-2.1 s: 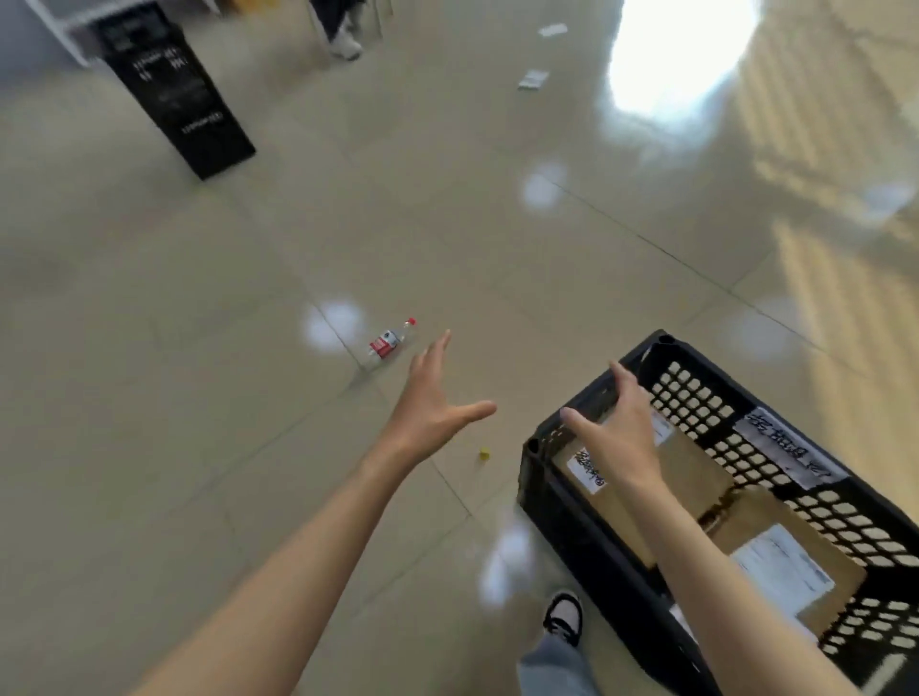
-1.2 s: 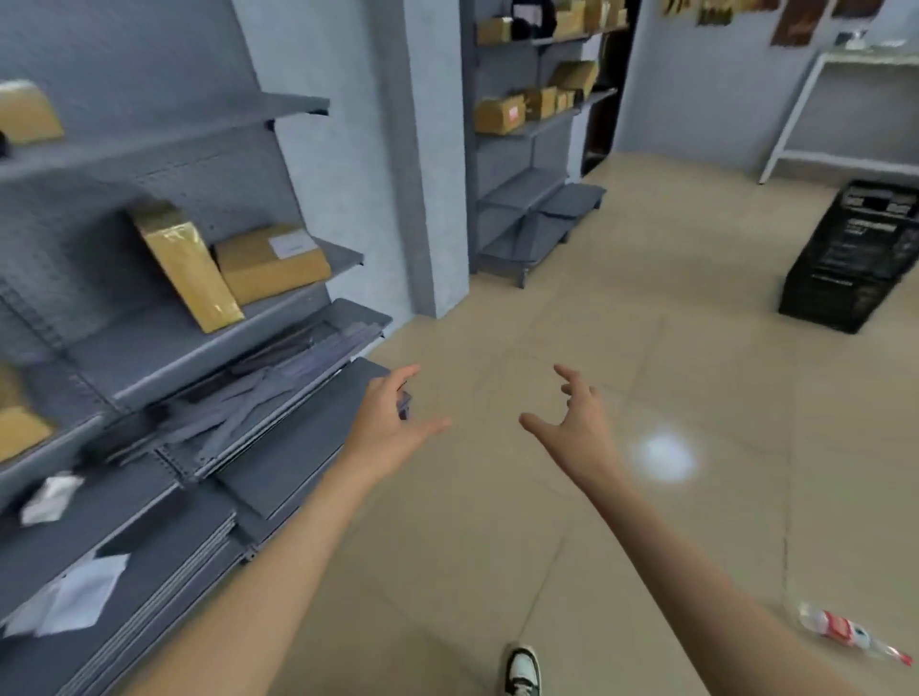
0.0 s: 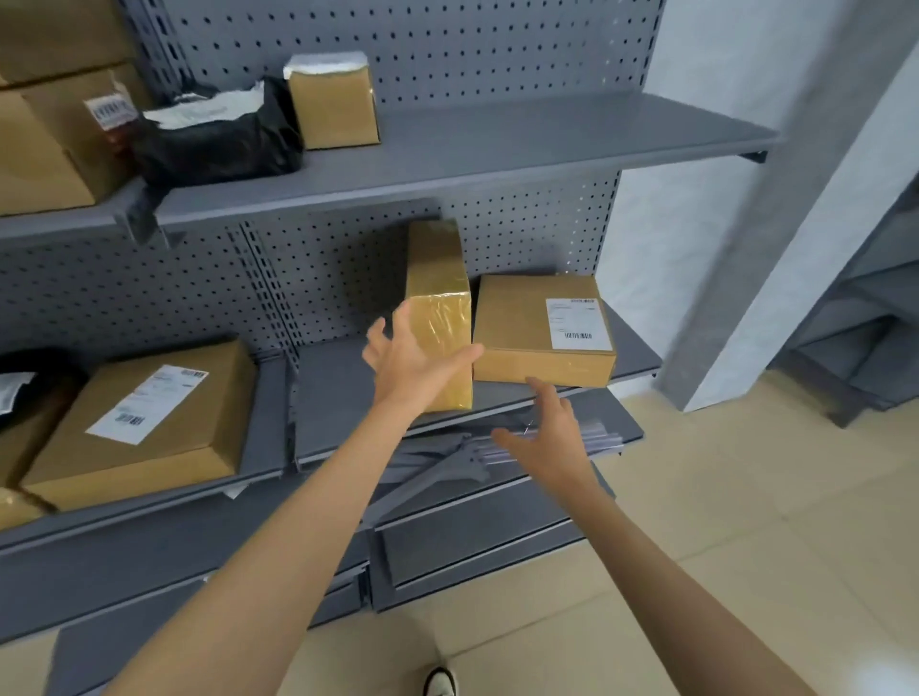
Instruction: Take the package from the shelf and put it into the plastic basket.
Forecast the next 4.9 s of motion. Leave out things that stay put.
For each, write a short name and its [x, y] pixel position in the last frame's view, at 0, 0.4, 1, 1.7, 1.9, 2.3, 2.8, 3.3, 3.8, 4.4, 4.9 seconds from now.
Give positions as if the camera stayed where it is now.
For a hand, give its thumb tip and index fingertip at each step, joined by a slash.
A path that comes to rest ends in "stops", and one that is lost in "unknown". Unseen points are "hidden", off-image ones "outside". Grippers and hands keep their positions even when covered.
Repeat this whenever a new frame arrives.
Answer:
taped cardboard box with handwritten sticker: [439, 304] [443, 319] [353, 348] [348, 367] [355, 369] [375, 349] [634, 419] hidden hidden hidden hidden
left hand: [480, 345]/[412, 297] [480, 289]/[420, 259] [269, 343]/[272, 346] [289, 369]/[268, 387] [299, 367]/[277, 374] [318, 349]/[299, 346] [578, 449]/[543, 372] unknown
right hand: [493, 427]/[525, 376] [480, 362]/[511, 325] [424, 337]/[433, 356] [410, 357]/[415, 347] [416, 357]/[424, 345] [404, 380]/[455, 326] [667, 538]/[785, 483] unknown

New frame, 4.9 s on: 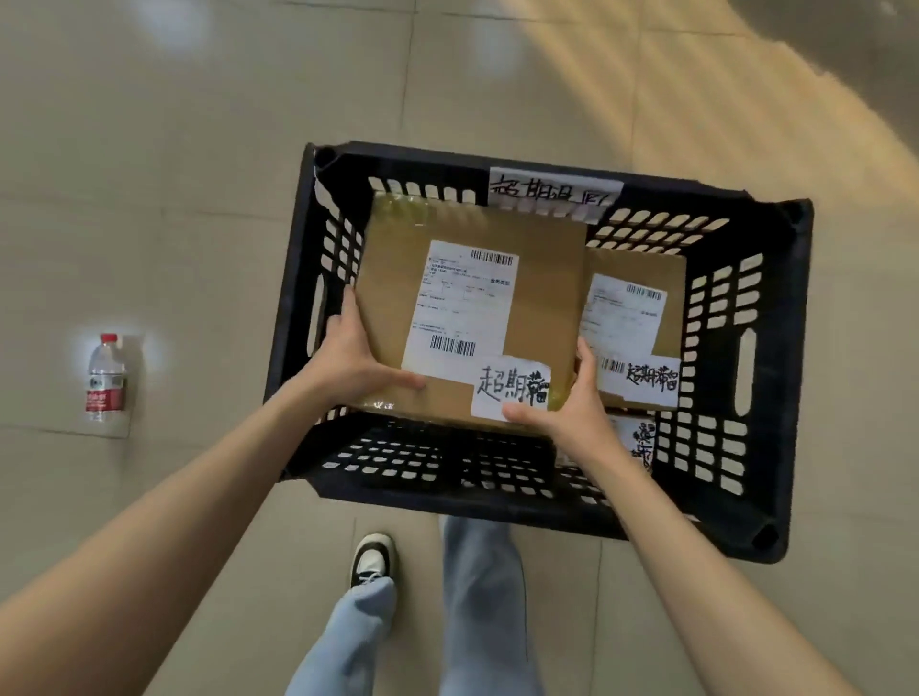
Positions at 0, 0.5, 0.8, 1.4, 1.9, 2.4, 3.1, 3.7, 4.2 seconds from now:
left hand: [427, 383]/[349, 279] [414, 368]/[347, 283] [397, 353]/[322, 265] outside unknown
right hand: [500, 409]/[575, 332] [486, 393]/[549, 327] [473, 362]/[540, 277] outside unknown

